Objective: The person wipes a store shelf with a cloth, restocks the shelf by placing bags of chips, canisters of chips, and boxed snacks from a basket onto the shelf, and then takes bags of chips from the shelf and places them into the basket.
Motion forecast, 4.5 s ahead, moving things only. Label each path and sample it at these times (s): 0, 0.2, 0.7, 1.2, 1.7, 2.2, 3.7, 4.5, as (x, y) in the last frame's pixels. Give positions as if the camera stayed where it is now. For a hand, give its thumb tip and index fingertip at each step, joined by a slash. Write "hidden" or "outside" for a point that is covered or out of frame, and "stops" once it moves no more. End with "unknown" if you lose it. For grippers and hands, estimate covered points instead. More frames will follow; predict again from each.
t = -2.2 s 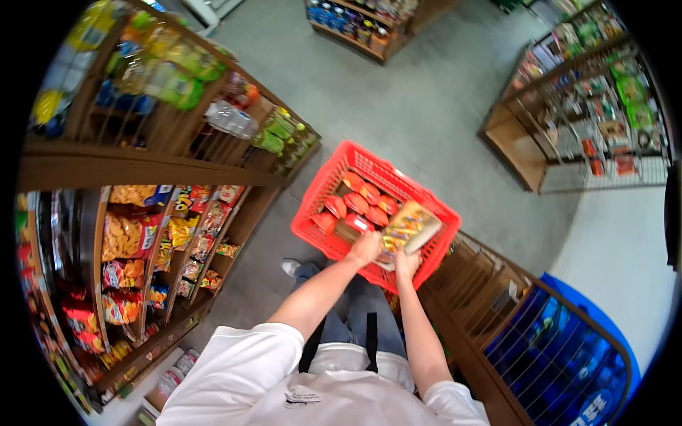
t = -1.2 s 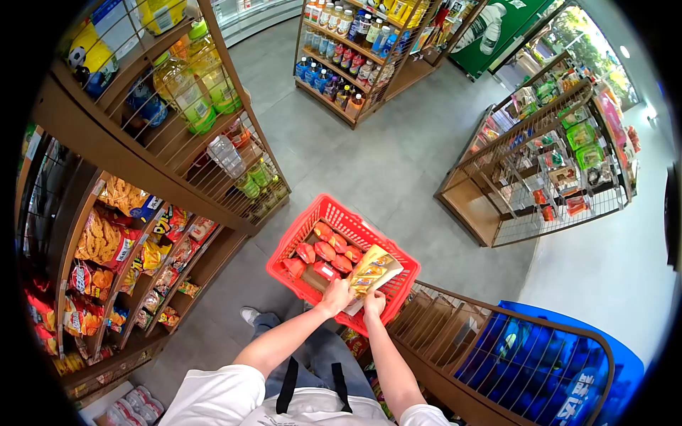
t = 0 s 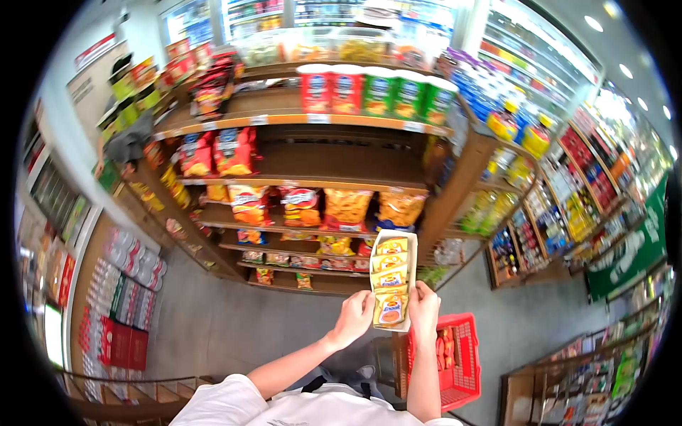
box of yellow Enaak snack packets: (392, 279) (320, 252) (227, 155) (248, 60) (258, 70) (259, 70) (260, 83) (260, 83)
left hand: (374, 297)/(373, 294) (313, 282)/(307, 272) (212, 193)/(207, 180) (226, 85)/(229, 79) (241, 92)/(241, 81) (250, 99)/(243, 80) (371, 330)/(373, 330) (409, 348)/(407, 347)
right hand: (416, 288)/(415, 285) (346, 258)/(346, 255) (249, 167)/(256, 155) (262, 77)/(269, 58) (276, 88)/(277, 67) (276, 94)/(278, 96) (388, 339)/(388, 336) (425, 382)/(423, 385)

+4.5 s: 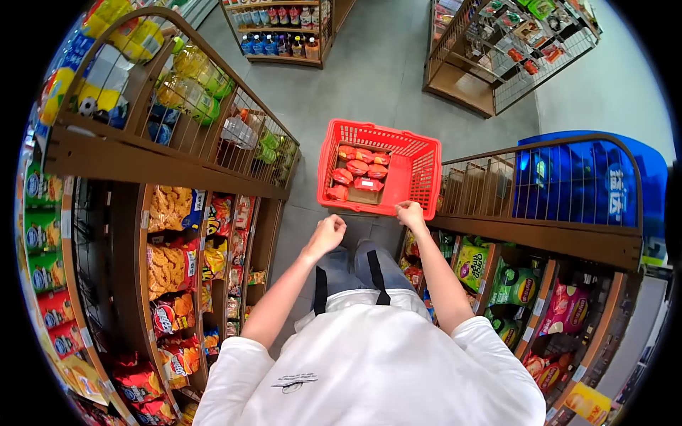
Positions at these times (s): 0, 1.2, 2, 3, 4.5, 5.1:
cardboard box of red snack bags: (359, 175) (369, 176) (382, 166) (266, 408) hidden (113, 425)
left hand: (344, 224)/(342, 224) (347, 167)/(341, 174) (347, 181)/(340, 191) outside unknown
right hand: (395, 205)/(397, 205) (397, 183)/(393, 176) (422, 153)/(415, 155) (257, 395)/(264, 388) unknown

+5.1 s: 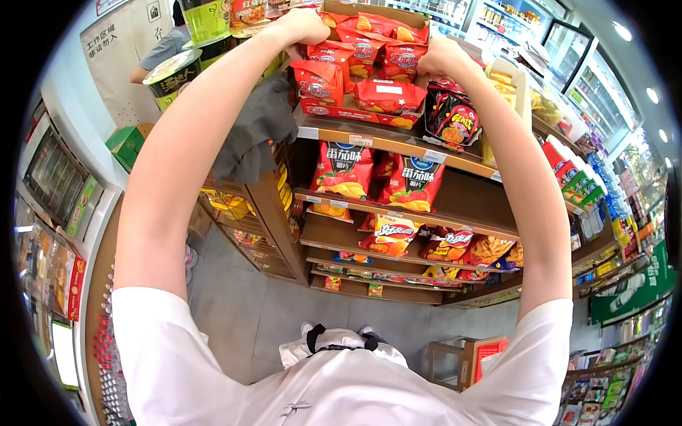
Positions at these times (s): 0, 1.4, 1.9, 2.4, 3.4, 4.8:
cardboard box of red snack bags: (362, 66) (365, 93) stops
yellow and white chip bag: (331, 211) (331, 211) (331, 211) (331, 211) (331, 207) (333, 280)
left hand: (322, 30)/(311, 38) (323, 47)/(314, 50) (337, 240)/(342, 247) (351, 287)/(343, 306) (323, 219)/(317, 202) (324, 304)/(320, 282)
right hand: (424, 68)/(430, 70) (410, 76)/(412, 71) (396, 263)/(390, 265) (408, 295)/(403, 308) (331, 213)/(346, 202) (343, 302)/(352, 279)

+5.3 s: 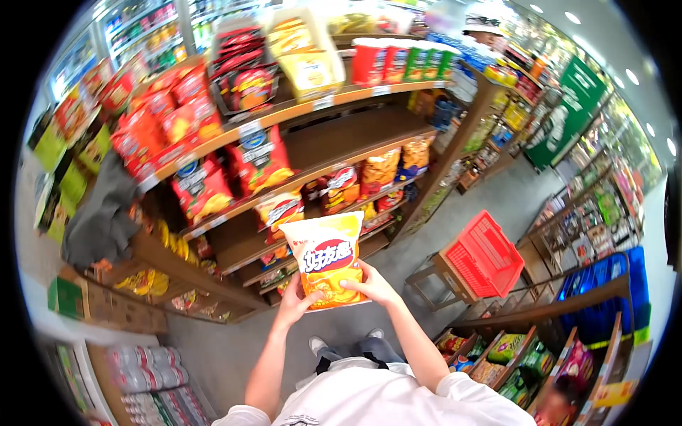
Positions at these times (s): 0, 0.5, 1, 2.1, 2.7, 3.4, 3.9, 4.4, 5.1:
yellow and white chip bag: (326, 261) (451, 257) (485, 246) (476, 236) (466, 242) (476, 234) stops
left hand: (322, 293)/(312, 269) (448, 280)/(444, 252) (484, 258)/(480, 243) (483, 240)/(472, 230) (473, 236)/(466, 232) (382, 260)/(381, 255) (321, 302)/(322, 298) (286, 241)/(272, 241) (282, 237)/(261, 230)
right hand: (341, 283)/(342, 263) (461, 280)/(458, 261) (493, 265)/(490, 257) (479, 241)/(479, 238) (477, 243)/(478, 245) (443, 214)/(438, 214) (371, 235)/(365, 237) (311, 225)/(309, 208) (289, 225)/(284, 211)

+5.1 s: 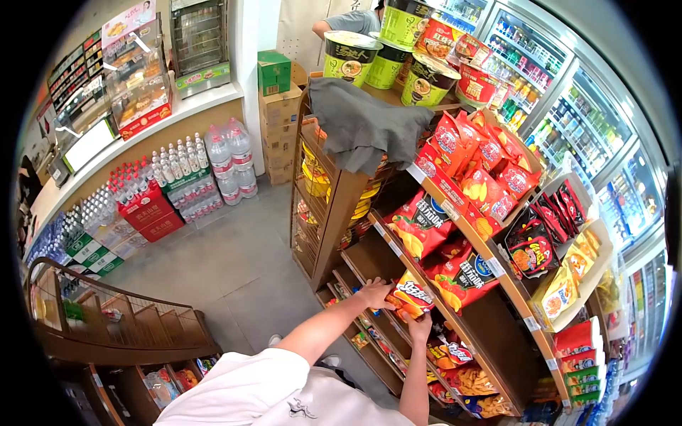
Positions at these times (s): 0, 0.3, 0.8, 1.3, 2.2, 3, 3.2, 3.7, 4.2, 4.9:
orange-red and white chip bag: (411, 296) (405, 301) (362, 323) (367, 351) outside outside outside outside outside outside
left hand: (391, 310)/(394, 287) (381, 317)/(384, 294) (339, 343)/(348, 321) (344, 369)/(349, 346) outside/(392, 416) outside outside outside outside outside
right hand: (404, 313)/(417, 304) (393, 320)/(404, 313) (343, 344)/(360, 334) (351, 368)/(361, 359) outside outside outside outside outside outside

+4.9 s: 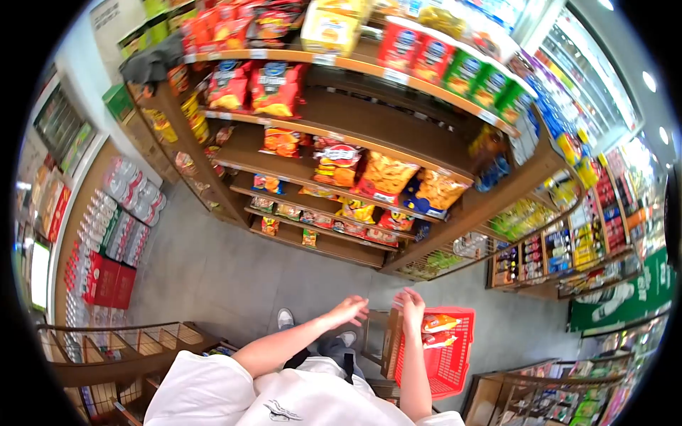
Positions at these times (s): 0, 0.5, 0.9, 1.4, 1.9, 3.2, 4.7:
orange-red and white chip bag: (281, 142) (281, 142) (281, 142) (282, 146) (275, 148) (221, 178) (436, 381)
left hand: (367, 300)/(364, 301) (248, 245)/(256, 248) (257, 206)/(263, 206) (270, 145)/(263, 142) (266, 149)/(266, 149) (205, 190)/(219, 183) (424, 380)/(432, 376)
right hand: (403, 293)/(404, 289) (291, 227)/(294, 225) (280, 197)/(282, 192) (289, 157)/(310, 147) (281, 155)/(297, 150) (216, 184)/(233, 184) (446, 393)/(446, 394)

